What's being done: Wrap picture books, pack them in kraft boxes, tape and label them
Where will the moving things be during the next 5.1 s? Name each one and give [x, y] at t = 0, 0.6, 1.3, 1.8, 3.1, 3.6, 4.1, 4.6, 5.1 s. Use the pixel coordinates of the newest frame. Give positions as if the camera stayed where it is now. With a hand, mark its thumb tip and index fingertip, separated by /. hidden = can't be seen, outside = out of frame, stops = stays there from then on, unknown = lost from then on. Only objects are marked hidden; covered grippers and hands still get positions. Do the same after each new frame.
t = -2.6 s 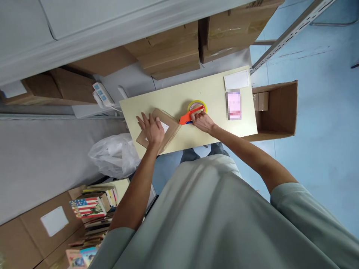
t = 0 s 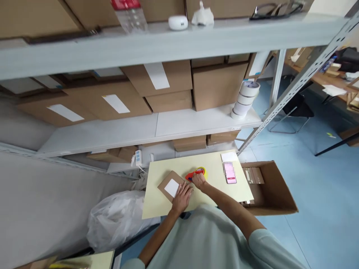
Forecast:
orange and blue tape dispenser: [196, 175] [187, 120] [192, 122] stops
small kraft box: [174, 188] [174, 196] [177, 189] [193, 178] [199, 179] [192, 176] stops
left hand: [189, 193]/[194, 188] [180, 135]/[179, 125] [174, 171]/[169, 169] [179, 170]/[179, 173] [187, 180]/[188, 184] [177, 188]/[176, 179] [220, 164]/[217, 158] [224, 163]/[223, 157] [225, 160]/[222, 155]
right hand: [192, 179]/[191, 178] [182, 126]/[188, 121] [195, 179]/[197, 183] [210, 177]/[206, 178] [214, 177]/[211, 177] [213, 184]/[211, 179] [237, 159]/[236, 160] [235, 157]/[235, 157] [235, 158]/[233, 158]

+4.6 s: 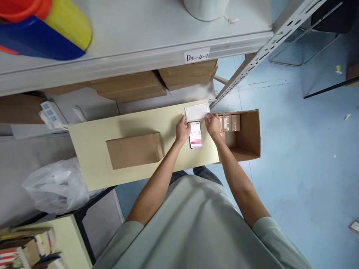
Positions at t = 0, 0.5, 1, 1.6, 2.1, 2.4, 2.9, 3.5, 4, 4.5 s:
white adhesive label: [196, 111] [198, 111] [197, 111] [197, 110] [197, 110] [195, 110] [176, 112] [163, 115] [107, 169] outside
left hand: [189, 124]/[189, 115] [190, 120]/[187, 112] [191, 112]/[185, 111] [191, 110]/[186, 111] [189, 114]/[186, 112] [187, 101]/[186, 109] [165, 104]/[166, 111] [152, 110]/[154, 114] [91, 180]/[94, 177] outside/[20, 205]
right hand: [205, 115]/[206, 115] [205, 116]/[204, 116] [204, 115]/[205, 113] [206, 114]/[206, 115] [208, 109]/[206, 111] [190, 110]/[190, 113] [186, 104]/[187, 112] [188, 106]/[188, 113] [150, 123]/[162, 130] outside/[52, 202]

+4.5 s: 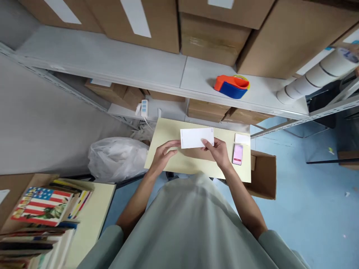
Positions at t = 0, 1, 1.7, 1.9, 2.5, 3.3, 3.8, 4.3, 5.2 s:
white adhesive label: [197, 137] [110, 115] [112, 115] [114, 118] [97, 141] [105, 143] [134, 126] [146, 133] [210, 150]
label backing paper: hidden hidden hidden hidden hidden [102, 138] [83, 108] hidden hidden
left hand: [178, 149]/[181, 142] [90, 132]/[98, 136] [94, 131]/[100, 135] [93, 133]/[100, 136] [97, 142]/[103, 144] [98, 144]/[102, 147] [90, 117]/[87, 115] unknown
right hand: [202, 140]/[203, 145] [106, 115]/[124, 124] [106, 115]/[125, 124] [112, 118]/[127, 126] [83, 143]/[90, 144] [106, 141]/[110, 145] [134, 127]/[142, 132] [150, 136]/[157, 141] [213, 157]/[211, 157]

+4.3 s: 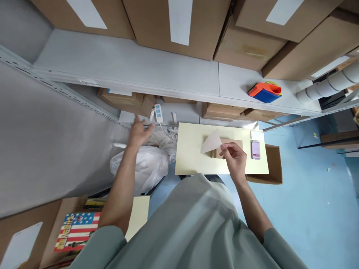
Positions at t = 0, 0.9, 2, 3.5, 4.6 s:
white adhesive label: [211, 142] [250, 150] [235, 155] [229, 148] [227, 147]
right hand: [222, 145]/[222, 148] [256, 156]/[250, 155] [244, 155]/[242, 159] [236, 153]/[238, 155] [224, 151]/[224, 151]

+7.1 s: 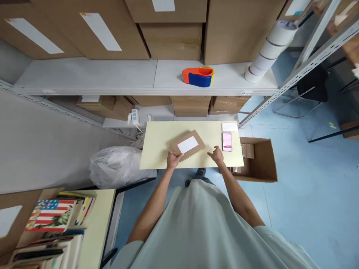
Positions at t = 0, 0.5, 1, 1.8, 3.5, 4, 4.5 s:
small kraft box: [188, 145] [191, 161] [209, 172] [270, 165] [260, 164] hidden hidden
white adhesive label: [188, 144] [191, 159] [209, 164] [272, 162] hidden hidden hidden
left hand: [183, 154]/[174, 154] [186, 167]/[182, 167] [203, 177]/[198, 175] [263, 166]/[262, 159] [257, 164]/[253, 158] [243, 188]/[237, 180] outside/[154, 257]
right hand: [208, 153]/[214, 148] [205, 165]/[210, 154] [222, 173]/[222, 168] [277, 176]/[275, 178] [264, 157]/[261, 160] [261, 175]/[251, 171] [165, 248]/[167, 230]

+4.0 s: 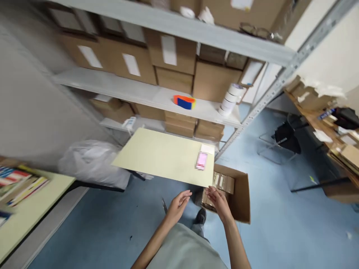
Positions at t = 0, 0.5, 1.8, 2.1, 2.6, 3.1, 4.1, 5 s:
small blue and yellow picture book: hidden outside outside outside outside [41, 145] [140, 113] [133, 119]
left hand: [192, 197]/[192, 192] [43, 260]/[62, 247] outside outside outside [74, 156]/[87, 156] [143, 130]/[146, 134] [138, 138]/[141, 136]
right hand: [213, 188]/[209, 187] [80, 225]/[95, 217] outside outside outside [96, 153]/[102, 157] [156, 130]/[155, 134] [151, 136]/[153, 139]

